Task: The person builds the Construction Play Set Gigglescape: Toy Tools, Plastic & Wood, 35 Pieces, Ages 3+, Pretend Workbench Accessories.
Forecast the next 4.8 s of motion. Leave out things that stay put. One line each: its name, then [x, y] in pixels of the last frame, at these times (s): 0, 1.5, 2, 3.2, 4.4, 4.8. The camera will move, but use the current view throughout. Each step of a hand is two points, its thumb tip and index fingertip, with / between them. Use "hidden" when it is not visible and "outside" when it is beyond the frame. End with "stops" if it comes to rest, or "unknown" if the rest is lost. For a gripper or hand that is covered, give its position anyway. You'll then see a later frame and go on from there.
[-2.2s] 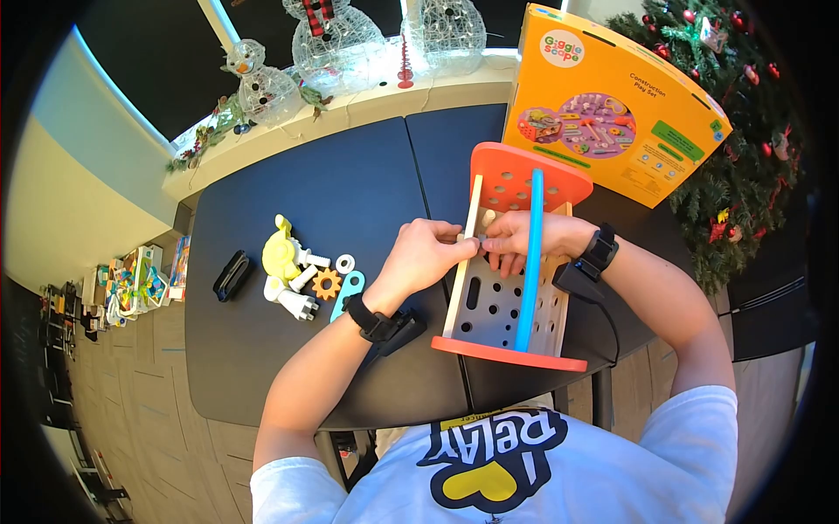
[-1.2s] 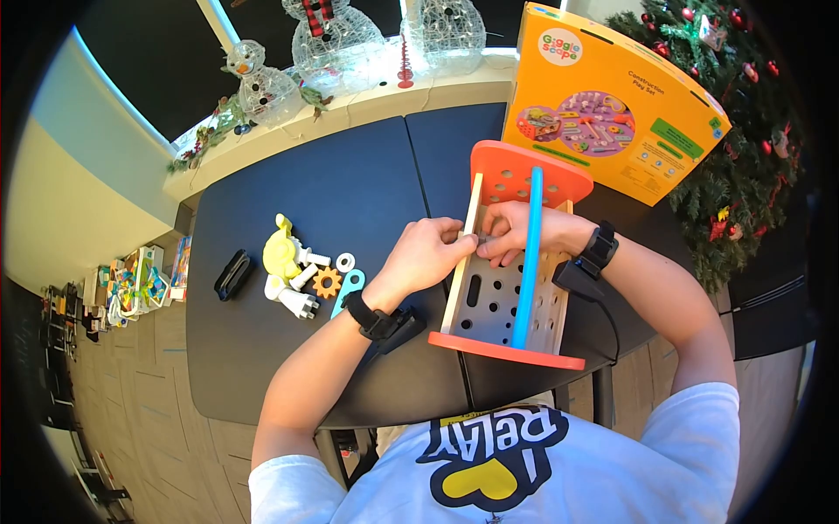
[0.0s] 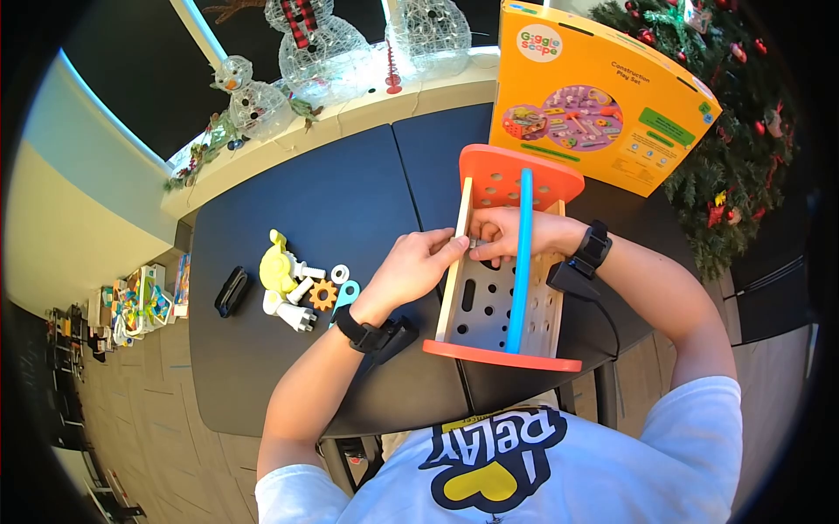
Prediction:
wooden toy toolbox: [505, 271] [506, 270] [506, 269] [505, 262] [445, 210] [441, 197]
gray toy bolt: hidden hidden hidden [457, 241] [449, 134] [471, 161]
gray toy nut: [475, 244] hidden hidden [473, 243] [458, 151] hidden
left hand: [465, 240]/[459, 239] [463, 238]/[459, 237] [463, 237]/[459, 238] [420, 333]/[440, 341] [303, 186]/[342, 171] [350, 233]/[344, 194]
right hand: [467, 243]/[477, 248] [464, 243]/[485, 261] [468, 251]/[474, 246] [514, 157]/[514, 159] [562, 108]/[515, 141] [551, 203]/[524, 152]

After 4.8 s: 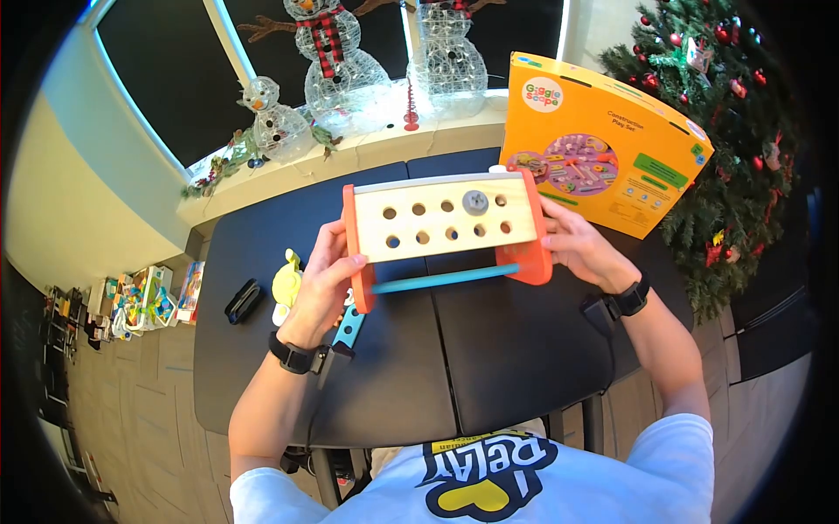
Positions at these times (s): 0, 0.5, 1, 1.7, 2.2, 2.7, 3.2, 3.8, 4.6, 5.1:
gray toy bolt: [475, 202] [482, 248] [481, 272] stops
orange gear: [330, 314] [330, 314] [330, 314] [330, 314] [330, 314] [333, 316] [383, 331] [409, 307] [433, 315] [436, 308]
white toy bolt: hidden hidden hidden hidden hidden hidden [373, 322] [399, 322] [430, 307] [435, 305]
left hand: [363, 257]/[360, 223] [381, 302]/[371, 258] [345, 302]/[357, 277] [306, 312]/[303, 311] [324, 316]/[327, 300] [333, 326]/[320, 302] [391, 349]/[371, 315] [398, 343]/[388, 290] [412, 336]/[420, 303] [422, 319]/[430, 252]
right hand: [541, 242]/[521, 195] [534, 269]/[531, 201] [529, 267]/[532, 210] [428, 346]/[418, 340] [411, 362]/[407, 353] [405, 358]/[397, 342] [397, 329]/[383, 318] [415, 321]/[403, 299] [431, 330]/[427, 308] [438, 321]/[431, 301]

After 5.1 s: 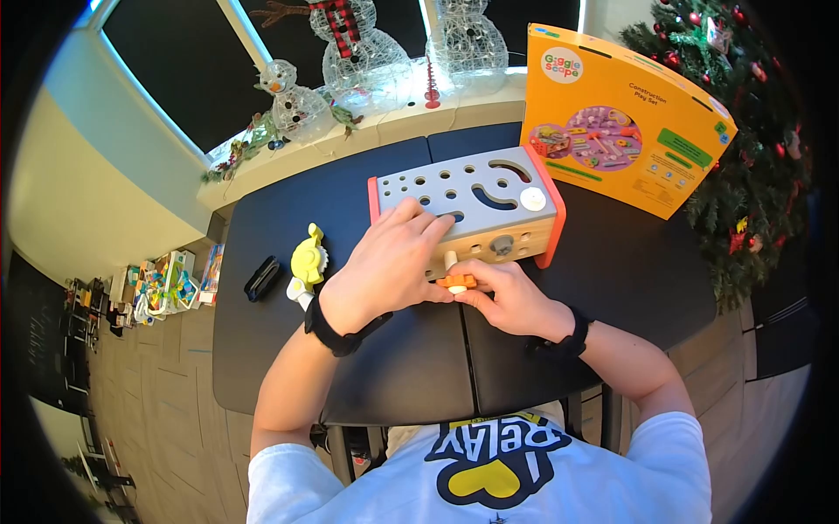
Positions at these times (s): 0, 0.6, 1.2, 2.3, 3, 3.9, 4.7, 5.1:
orange gear: [456, 282] [456, 268] [458, 266] [457, 260] [454, 255] [443, 262] stops
yellow toy circular saw: [307, 263] [307, 263] [307, 263] [307, 263] [307, 263] [310, 266] [290, 209] [339, 171]
left hand: [441, 292]/[449, 222] [444, 288]/[447, 227] [448, 284]/[441, 234] [448, 273]/[438, 235] [445, 273]/[439, 229] [314, 262]/[296, 256] [293, 226]/[279, 206] [364, 176]/[355, 134]
right hand: [458, 295]/[450, 274] [458, 279]/[452, 262] [460, 278]/[449, 256] [462, 271]/[455, 250] [461, 277]/[460, 241] [511, 227]/[511, 184] stops

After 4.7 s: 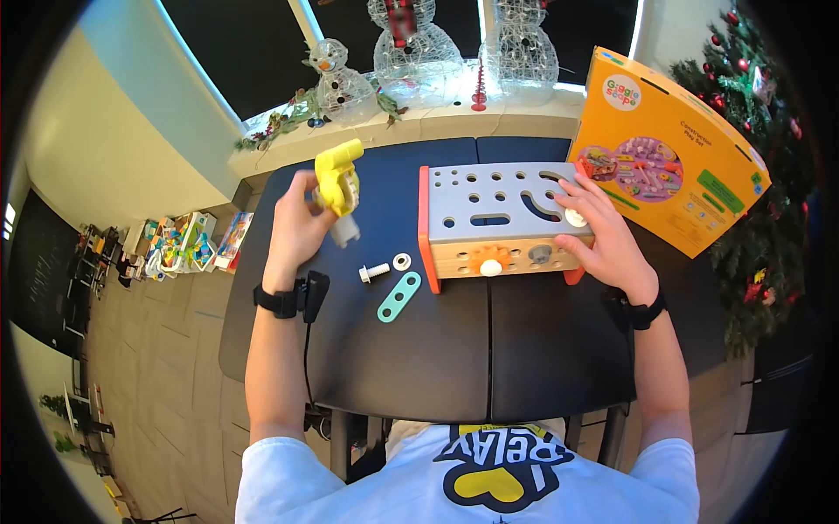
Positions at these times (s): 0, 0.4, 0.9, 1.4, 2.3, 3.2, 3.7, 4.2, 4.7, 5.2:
wooden toy toolbox: [502, 223] [499, 227] [499, 226] [500, 226] [507, 221] [509, 216] [495, 203] [490, 188] [503, 234] [505, 236]
gray toy bolt: [540, 254] [540, 254] [540, 254] [540, 254] [561, 233] hidden hidden hidden hidden hidden
orange gear: [489, 261] [489, 261] [489, 261] [489, 261] [517, 253] [510, 254] [485, 208] [460, 166] [468, 192] hidden
white toy bolt: [490, 267] [490, 267] [490, 267] [490, 267] [523, 259] [517, 257] [486, 200] hidden hidden hidden
yellow toy circular saw: [337, 186] [405, 155] [435, 163] [436, 172] [482, 160] [479, 157] [415, 107] [410, 106] [433, 154] [433, 157]
white toy bolt: [374, 271] [374, 271] hidden hidden [359, 268] [401, 214] [399, 193] [402, 196] [430, 243] [434, 242]
left hand: [337, 204]/[325, 181] [425, 166]/[423, 122] [437, 170]/[440, 126] [437, 176]/[440, 134] [369, 276]/[366, 257] [425, 225]/[424, 221] [409, 208]/[408, 187] [408, 201]/[412, 184] [409, 235]/[419, 234] [402, 263]/[403, 255]
right hand: [557, 240]/[560, 201] [558, 242]/[556, 201] [557, 241]/[556, 200] [559, 241]/[555, 200] [577, 210]/[557, 181] [524, 258]/[494, 222] [506, 226]/[452, 165] [464, 197]/[433, 124] [468, 229]/[448, 170] [468, 225]/[452, 192]

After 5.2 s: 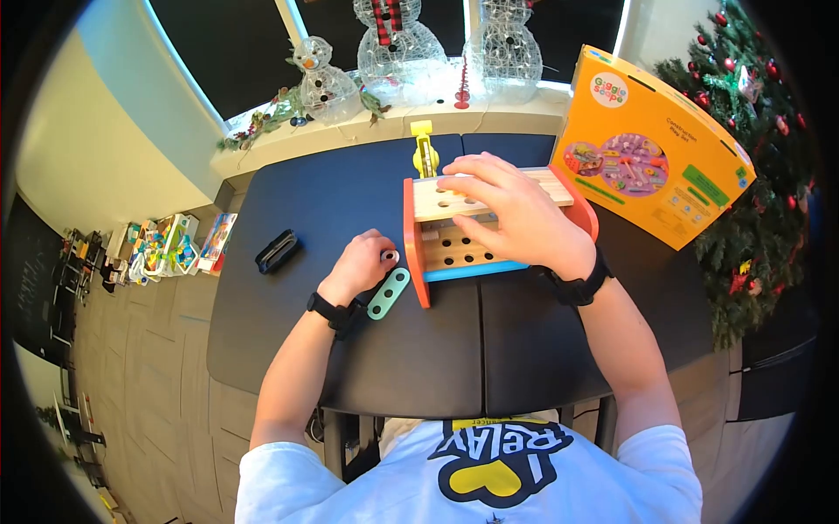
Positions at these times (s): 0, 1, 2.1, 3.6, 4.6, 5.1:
white toy nut: [389, 257] [427, 208] [440, 234] stops
left hand: [391, 260]/[391, 252] [434, 217]/[422, 193] [404, 241]/[406, 232] stops
right hand: [461, 219]/[446, 186] [444, 233]/[428, 202] [438, 247]/[440, 228] [453, 239]/[437, 225] stops

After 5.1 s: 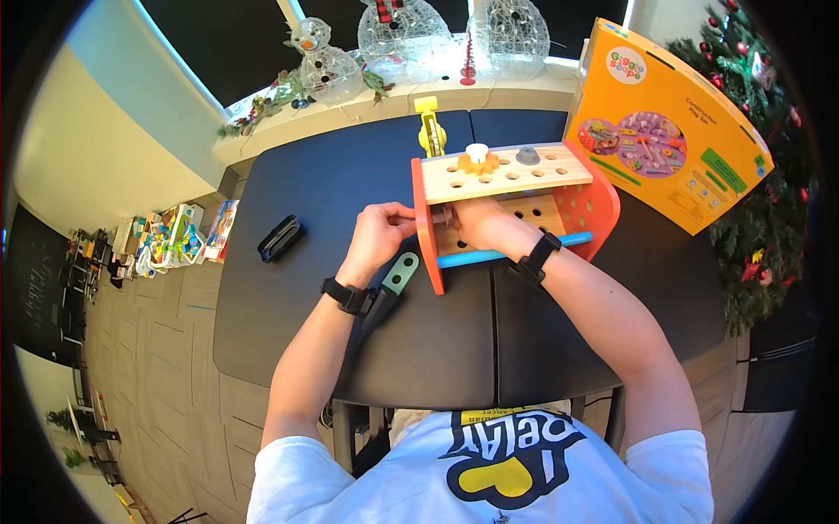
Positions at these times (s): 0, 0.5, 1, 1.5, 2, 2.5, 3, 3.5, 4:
right hand: [457, 221]/[448, 213] [451, 226]/[444, 211] [455, 231]/[449, 208] [450, 234]/[443, 206] stops

